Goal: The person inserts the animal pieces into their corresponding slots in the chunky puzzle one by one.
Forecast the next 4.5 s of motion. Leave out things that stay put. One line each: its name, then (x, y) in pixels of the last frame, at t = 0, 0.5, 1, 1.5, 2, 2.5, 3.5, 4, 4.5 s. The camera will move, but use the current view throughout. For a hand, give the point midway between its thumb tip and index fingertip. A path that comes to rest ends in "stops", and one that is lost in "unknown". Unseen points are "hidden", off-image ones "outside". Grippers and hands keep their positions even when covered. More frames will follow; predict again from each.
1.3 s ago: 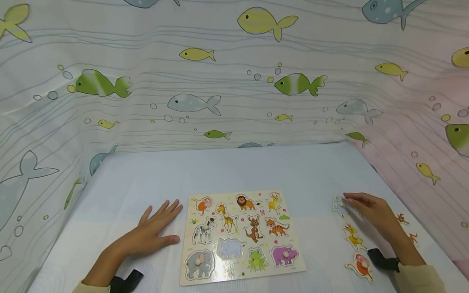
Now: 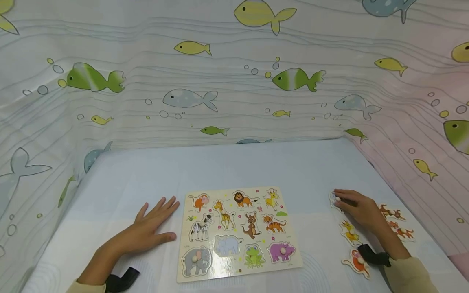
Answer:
pale blue rhino puzzle piece: (336, 201) (336, 201) (336, 201) (333, 195) (326, 192) (304, 197) (252, 216) (237, 226) (230, 228)
right hand: (332, 199) (332, 198) (333, 196) (330, 194) (323, 193) (300, 195) (246, 214) (231, 224) (224, 228)

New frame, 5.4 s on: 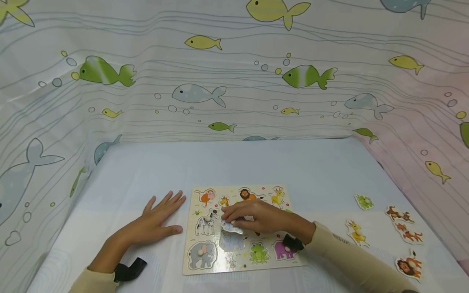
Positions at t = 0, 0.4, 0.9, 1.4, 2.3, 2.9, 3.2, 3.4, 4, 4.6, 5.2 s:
pale blue rhino puzzle piece: (232, 227) (233, 238) (231, 244) stops
right hand: (225, 226) (226, 238) (222, 244) (225, 246) (225, 247) (223, 247) (223, 235) (230, 226) (265, 210) (329, 193) (365, 188)

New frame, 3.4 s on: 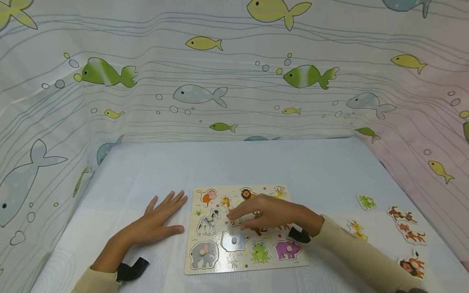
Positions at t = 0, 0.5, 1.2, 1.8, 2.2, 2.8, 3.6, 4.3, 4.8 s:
right hand: (231, 226) (266, 210) (330, 193) (366, 189) (371, 191) (370, 195) stops

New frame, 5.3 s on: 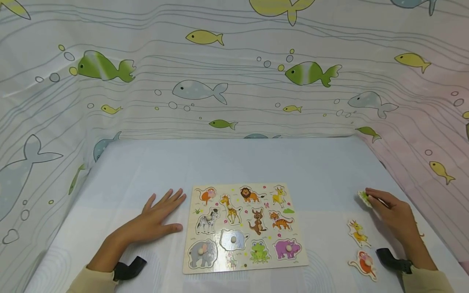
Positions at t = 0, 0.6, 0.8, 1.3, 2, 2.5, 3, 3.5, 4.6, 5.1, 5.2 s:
green frog puzzle piece: (366, 199) (355, 196) (348, 198) (316, 211) (285, 221) (274, 230) (267, 237) (261, 245) (258, 256) stops
right hand: (366, 194) (355, 193) (348, 196) (314, 208) (282, 219) (270, 227) (263, 234) (256, 244) (253, 254) stops

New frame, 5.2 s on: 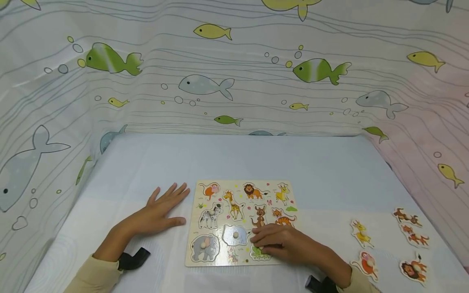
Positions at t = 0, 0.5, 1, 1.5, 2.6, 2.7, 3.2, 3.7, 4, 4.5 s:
right hand: (253, 250) (253, 250) (252, 248) (270, 230) (410, 198) (412, 198) (418, 208) (408, 215) stops

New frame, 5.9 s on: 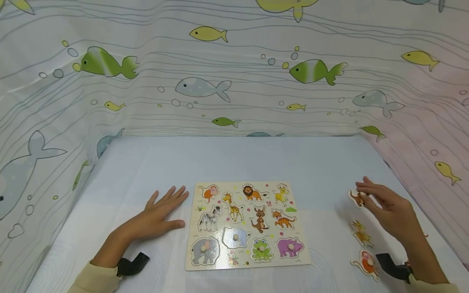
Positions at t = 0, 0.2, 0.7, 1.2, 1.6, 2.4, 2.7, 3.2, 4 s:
brown kangaroo puzzle piece: (360, 199) (334, 201) (296, 205) (279, 211) (272, 214) (263, 216) (262, 217) (262, 221) (261, 222)
right hand: (356, 194) (331, 197) (291, 201) (273, 206) (266, 209) (259, 214) (258, 215) (256, 217) (255, 220)

